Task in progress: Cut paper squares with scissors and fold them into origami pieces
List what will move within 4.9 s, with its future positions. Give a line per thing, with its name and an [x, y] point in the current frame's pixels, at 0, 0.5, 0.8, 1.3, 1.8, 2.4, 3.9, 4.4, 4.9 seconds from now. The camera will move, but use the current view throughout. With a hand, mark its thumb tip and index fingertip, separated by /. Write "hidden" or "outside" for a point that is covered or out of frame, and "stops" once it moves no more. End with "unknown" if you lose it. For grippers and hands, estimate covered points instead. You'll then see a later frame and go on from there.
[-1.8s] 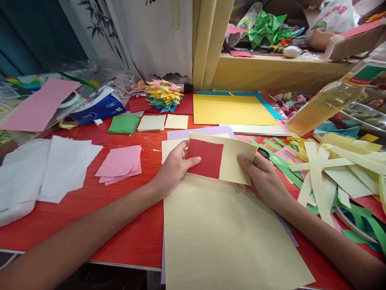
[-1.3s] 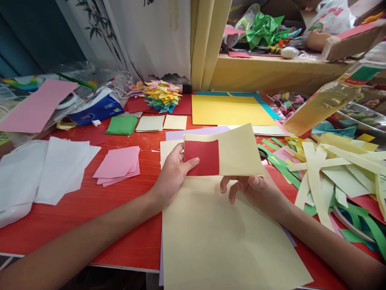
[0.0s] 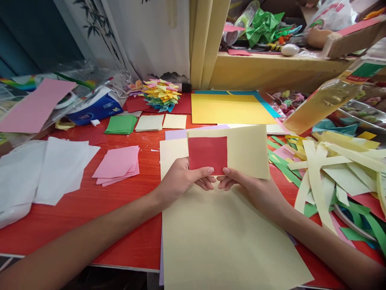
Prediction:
red paper square: [208, 155] [208, 155] [208, 155] [187, 140] [187, 139] [175, 132] [191, 143] stops
folded pale yellow paper: [234, 152] [234, 152] [234, 152] [207, 129] [206, 127] [193, 114] [215, 123] stops
black-handled scissors: hidden hidden hidden [245, 154] [247, 153] [242, 162] [233, 174] stops
left hand: [216, 168]/[215, 175] [216, 168]/[215, 178] [217, 169]/[219, 178] [199, 148]/[199, 157] [197, 147]/[197, 153] [189, 143]/[191, 147] [205, 154]/[209, 162] [206, 154]/[208, 159] [206, 153]/[208, 156]
right hand: [227, 169]/[223, 175] [224, 169]/[223, 178] [225, 169]/[223, 178] [245, 164]/[243, 146] [252, 160]/[248, 150] [236, 178]/[222, 158] [227, 183]/[212, 173] [228, 182]/[212, 173] [221, 181]/[218, 178]

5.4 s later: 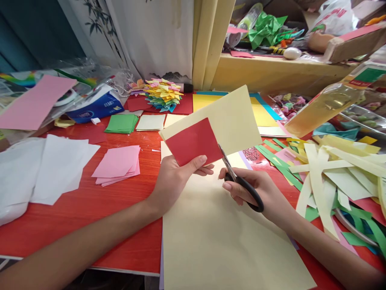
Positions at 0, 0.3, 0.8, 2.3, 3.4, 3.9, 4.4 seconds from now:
red paper square: [194, 144] [194, 145] [199, 148] [209, 158] [211, 160] [211, 161] [213, 163]
folded pale yellow paper: [218, 125] [218, 125] [221, 130] [232, 141] stops
black-handled scissors: [235, 177] [237, 179] [238, 181] [241, 180] stops
left hand: [208, 155]/[210, 160] [208, 154]/[211, 163] [212, 159]/[215, 172] [221, 170]/[223, 186] [223, 173]/[223, 186] [223, 172]/[223, 186] [224, 176]/[224, 192]
right hand: [223, 183]/[220, 184] [219, 185]/[225, 189] [221, 182]/[227, 192] [219, 187]/[243, 194] [221, 185]/[244, 194] [222, 184]/[242, 194] [221, 182]/[246, 193]

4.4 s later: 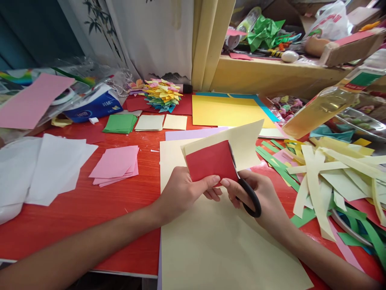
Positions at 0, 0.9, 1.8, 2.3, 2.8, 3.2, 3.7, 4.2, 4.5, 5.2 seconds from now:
red paper square: [212, 164] [215, 169] [218, 175] [217, 174] [213, 171] [209, 189] [225, 165] [200, 153] [185, 137] [197, 149]
folded pale yellow paper: [232, 143] [218, 145] [216, 152] [214, 151] [212, 148] [221, 167] [250, 154] [222, 147] [207, 126] [222, 138]
black-handled scissors: [241, 182] [243, 178] [244, 177] [242, 178] [241, 174] [246, 169] [270, 159] [254, 162] [241, 176] [240, 180]
pale yellow paper offcut: hidden [247, 153] [258, 163] [256, 164] [249, 163] [243, 163] stops
left hand: [223, 177]/[223, 193] [225, 181]/[224, 198] [227, 188]/[226, 204] [226, 187]/[226, 202] [224, 184]/[224, 192] [208, 206]/[209, 210] [217, 168]/[213, 174] [211, 159]/[210, 165] [196, 145]/[198, 149] [209, 155]/[211, 163]
right hand: [220, 183]/[245, 194] [220, 180]/[238, 199] [226, 172]/[240, 197] [227, 175]/[242, 196] [231, 169]/[243, 195] [234, 170]/[229, 179] [244, 163]/[250, 164] [238, 164]/[235, 166] [226, 180]/[227, 188] [225, 186]/[219, 186]

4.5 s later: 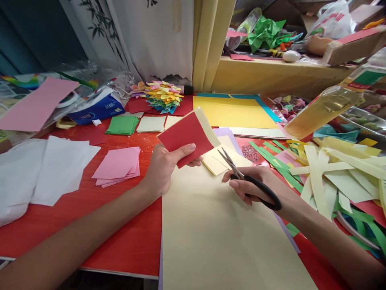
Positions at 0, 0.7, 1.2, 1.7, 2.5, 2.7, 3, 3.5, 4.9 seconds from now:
red paper square: [185, 139] [197, 150] [197, 149] [198, 150] [204, 158] [204, 158] [207, 161] [209, 165] [213, 172]
folded pale yellow paper: [207, 127] [222, 139] [221, 137] [221, 138] [226, 141] [226, 141] [228, 142] [229, 144] [227, 146]
left hand: [197, 145]/[198, 150] [210, 156]/[211, 163] [210, 155]/[212, 165] [211, 156]/[212, 164] [216, 164]/[218, 176] [216, 165]/[218, 180] [218, 168]/[220, 183] [220, 169]/[221, 186] [222, 178]/[223, 195]
right hand: [227, 181]/[228, 189] [226, 187]/[220, 187] [222, 185]/[228, 193] [221, 186]/[229, 192] [220, 188]/[230, 194] [219, 187]/[233, 195] [219, 187]/[236, 197] [218, 189]/[238, 196] [220, 184]/[240, 199]

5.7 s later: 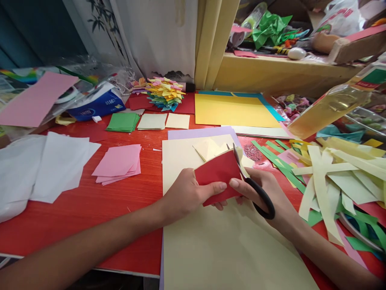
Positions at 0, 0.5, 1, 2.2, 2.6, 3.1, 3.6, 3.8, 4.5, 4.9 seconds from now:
red paper square: [219, 176] [217, 176] [197, 155] [190, 145] [224, 175] [220, 162] [214, 177] [213, 181] [186, 171] [186, 171]
folded pale yellow paper: [219, 153] [213, 158] hidden [201, 129] [222, 164] [239, 165] [228, 113] [182, 113] [178, 120] [178, 120]
black-handled scissors: [247, 180] [242, 179] [250, 170] [231, 204] [232, 201] stops
narrow pale yellow paper strip: [242, 160] [224, 158] stops
left hand: [229, 183]/[232, 196] [229, 181]/[229, 191] [208, 156]/[211, 168] [201, 151]/[205, 161] [226, 179]/[220, 189] [209, 163]/[204, 158] [204, 161]/[193, 173] [205, 166]/[196, 177] [181, 146]/[177, 142] [213, 154]/[202, 146]
right hand: [226, 184]/[242, 195] [222, 180]/[246, 207] [256, 150]/[258, 192] [230, 195]/[220, 183] [236, 174]/[244, 186] [234, 165]/[243, 180] [234, 109]/[239, 122] [187, 111]/[189, 111] [242, 163]/[239, 147] [236, 160]/[234, 151]

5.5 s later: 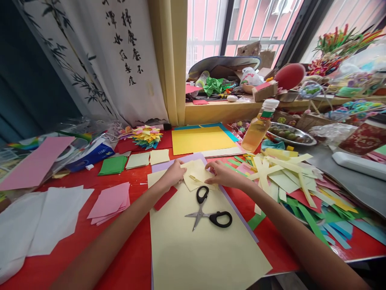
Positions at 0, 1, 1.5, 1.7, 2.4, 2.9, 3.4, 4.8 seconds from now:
pale yellow paper offcut: [195, 175] [198, 173] [195, 167] [197, 168] [197, 165] [197, 163] [200, 161] [197, 172]
narrow pale yellow paper strip: [196, 179] [199, 184] [198, 172] [198, 174] [200, 170] [198, 166] [200, 165] [195, 178]
left hand: [187, 169]/[185, 165] [194, 174]/[194, 170] [190, 169]/[190, 167] [191, 170]/[192, 168] [193, 170]/[195, 167] [195, 173]/[194, 167] [199, 176]/[199, 171] [191, 170]/[191, 167]
right hand: [206, 182]/[206, 171] [206, 165]/[205, 163] [207, 159]/[206, 168] [205, 167]/[202, 170] [206, 170]/[206, 168] [206, 168]/[205, 165] [208, 168]/[206, 164] [200, 176]/[198, 173]

